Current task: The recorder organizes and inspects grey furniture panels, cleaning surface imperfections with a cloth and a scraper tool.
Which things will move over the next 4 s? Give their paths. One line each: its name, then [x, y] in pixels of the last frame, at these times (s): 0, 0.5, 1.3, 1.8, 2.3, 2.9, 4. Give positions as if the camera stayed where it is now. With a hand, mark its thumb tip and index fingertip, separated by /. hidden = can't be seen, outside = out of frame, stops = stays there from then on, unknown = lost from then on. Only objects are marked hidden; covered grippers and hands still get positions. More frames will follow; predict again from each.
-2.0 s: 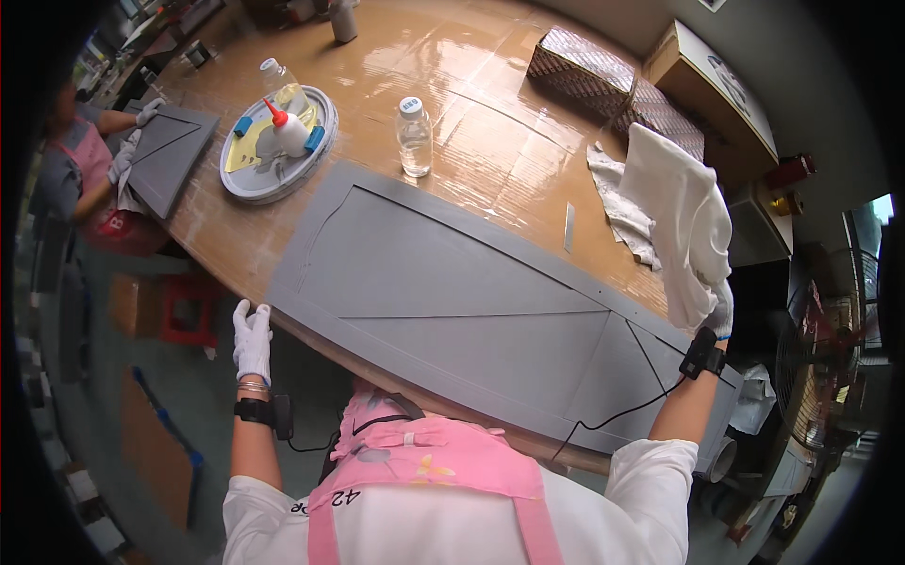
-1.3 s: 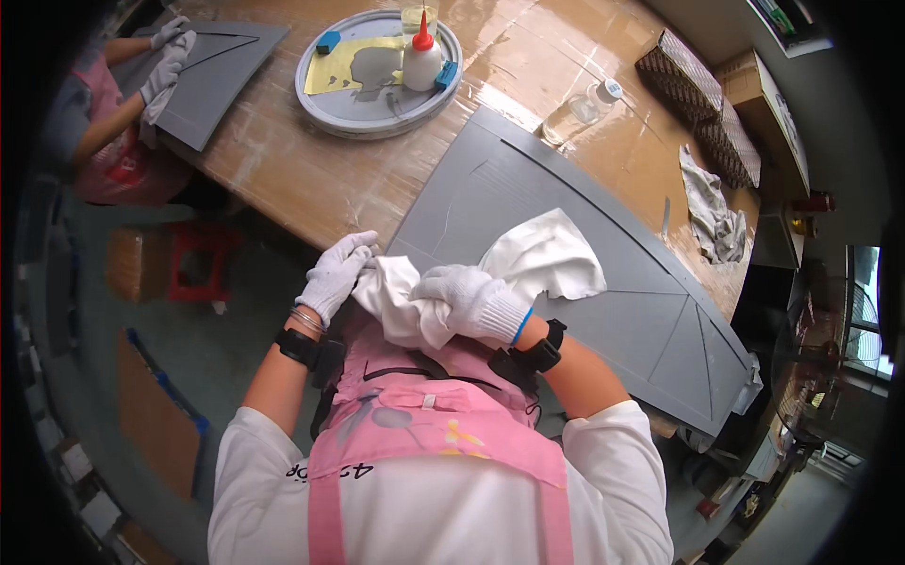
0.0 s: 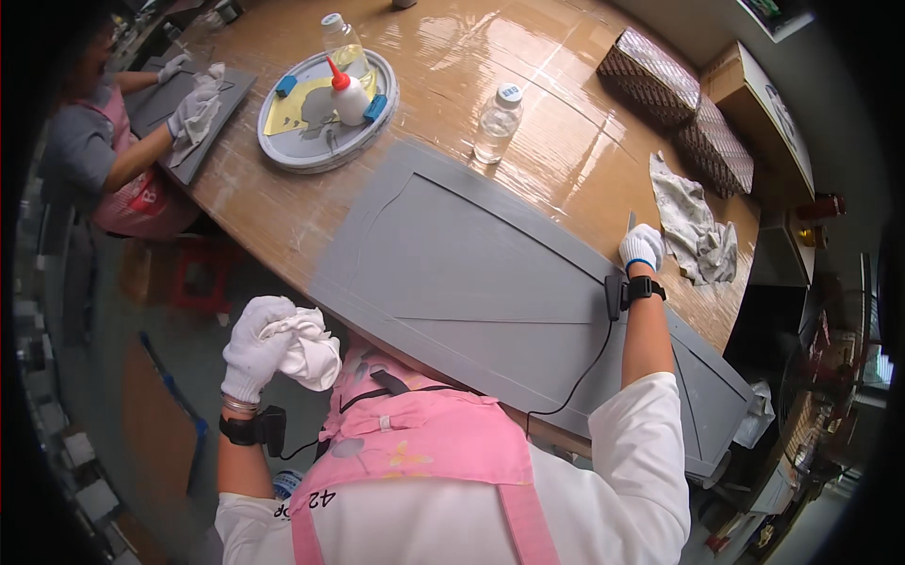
white cloth: [307, 349] [309, 348] [327, 314] stops
thin metal scraper blade: [631, 225] [626, 224] [420, 184] [407, 196] [400, 201] [397, 202] [363, 254]
left hand: [286, 335]/[289, 316] [296, 333]/[300, 309] [337, 291]/[331, 266] [335, 291]/[330, 266] [335, 290]/[330, 267] [337, 289]/[331, 264] [338, 289]/[329, 273]
right hand: [630, 238]/[635, 239] [624, 232]/[634, 231] [437, 199]/[435, 183] [433, 213]/[419, 187] [427, 212]/[418, 189] [421, 219]/[411, 193] [392, 263]/[374, 244]

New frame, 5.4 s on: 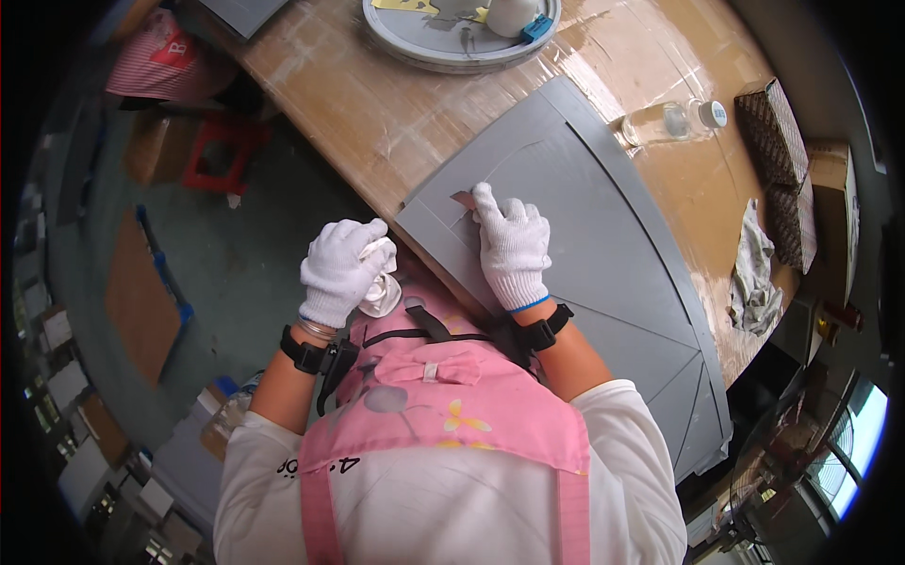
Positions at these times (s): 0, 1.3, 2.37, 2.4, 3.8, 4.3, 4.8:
white cloth: [379, 278] [398, 277] [516, 328] [522, 316] [480, 302] [530, 350] [533, 351]
thin metal scraper blade: [467, 201] [560, 194] [679, 289] [684, 298] [609, 438] [598, 419] [592, 420]
left hand: [384, 251]/[379, 229] [413, 247]/[412, 204] [552, 317]/[570, 296] [554, 299]/[571, 275] [483, 282]/[509, 265] [562, 338]/[572, 325] [570, 341]/[579, 327]
right hand: [486, 223]/[477, 189] [565, 210]/[574, 193] [678, 303]/[673, 291] [684, 312]/[679, 300] [603, 446]/[604, 443] [579, 431]/[606, 421] [579, 431]/[601, 422]

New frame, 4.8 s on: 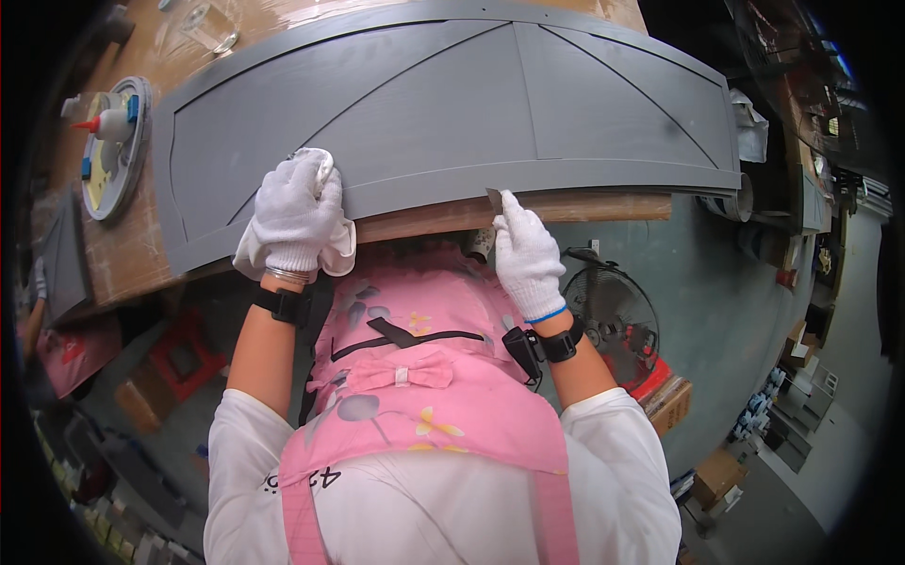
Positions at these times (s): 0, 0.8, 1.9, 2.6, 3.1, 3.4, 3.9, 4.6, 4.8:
white cloth: [308, 219] [307, 218] [308, 218] [312, 221] [314, 219] [468, 183] [490, 175] [483, 178] [483, 179]
thin metal scraper blade: [496, 201] [500, 201] [486, 203] [414, 185] [681, 190] [604, 192] [606, 192] [609, 188] [613, 187]
left hand: [330, 175]/[320, 159] [335, 175]/[323, 158] [340, 175]/[327, 158] [332, 176]/[321, 155] [317, 176]/[300, 159] [491, 147]/[487, 127] [512, 142]/[510, 120] stops
right hand: [502, 225]/[508, 191] [501, 221]/[511, 193] [483, 227]/[493, 194] [432, 209]/[432, 186] [682, 195]/[692, 189] [607, 221]/[613, 189] [604, 222]/[615, 190] [607, 224]/[621, 188] [606, 222]/[622, 187]

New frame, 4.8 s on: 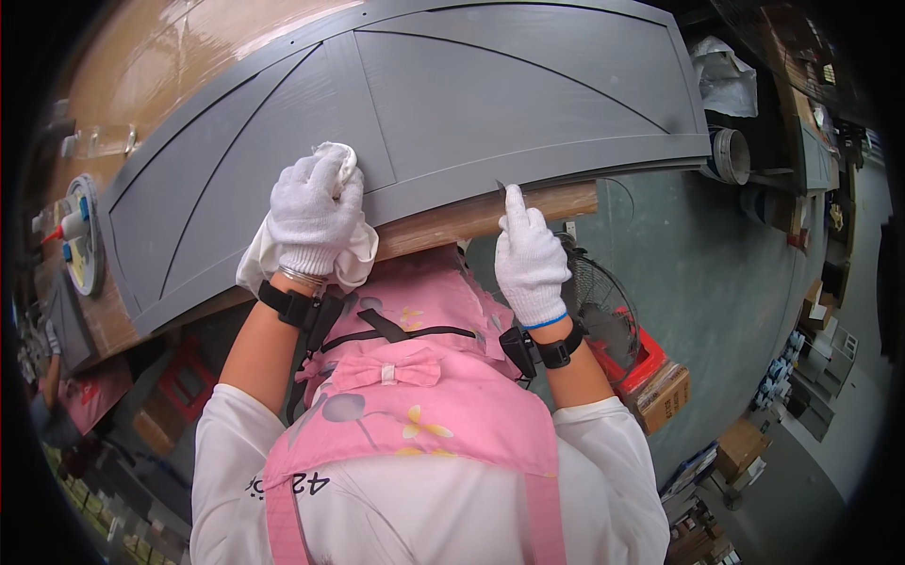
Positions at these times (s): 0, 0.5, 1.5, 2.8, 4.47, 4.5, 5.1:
white cloth: [322, 226] [327, 223] [331, 220] [513, 60] [612, 73] [613, 69] [461, 147]
thin metal scraper blade: [502, 188] [468, 175] [649, 121] [714, 110] [698, 121] [698, 121] [676, 46]
left hand: [350, 176]/[342, 154] [345, 178]/[337, 152] [334, 178]/[325, 157] [505, 22]/outside [661, 115]/[668, 106] [658, 115]/[663, 105] [448, 128]/[448, 92]
right hand: [500, 232]/[513, 186] [483, 206]/[482, 177] [651, 135]/[655, 130] [716, 123]/[709, 122] [703, 131]/[698, 132] [703, 132]/[698, 133] [683, 58]/[684, 53]

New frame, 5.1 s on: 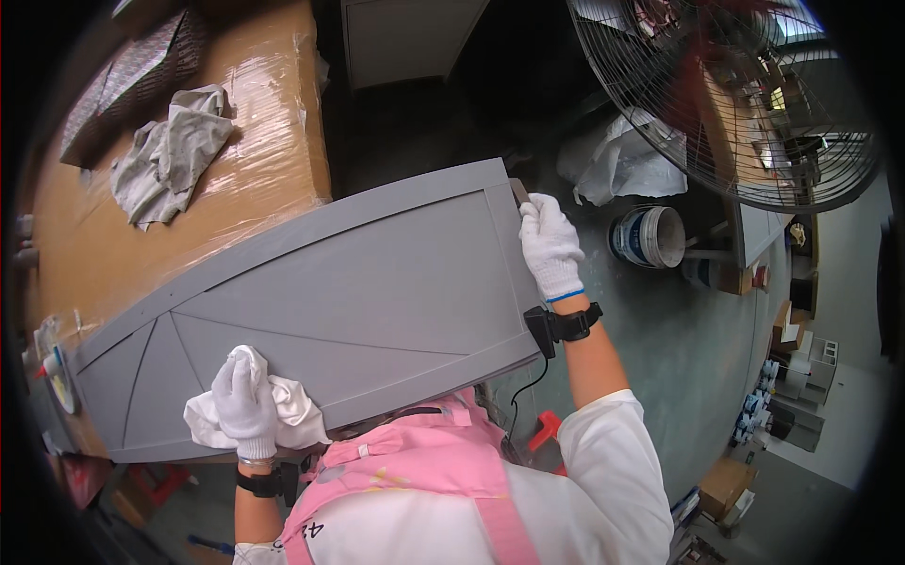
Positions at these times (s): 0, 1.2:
right hand: [527, 211]/[533, 198] [507, 217]/[521, 191]

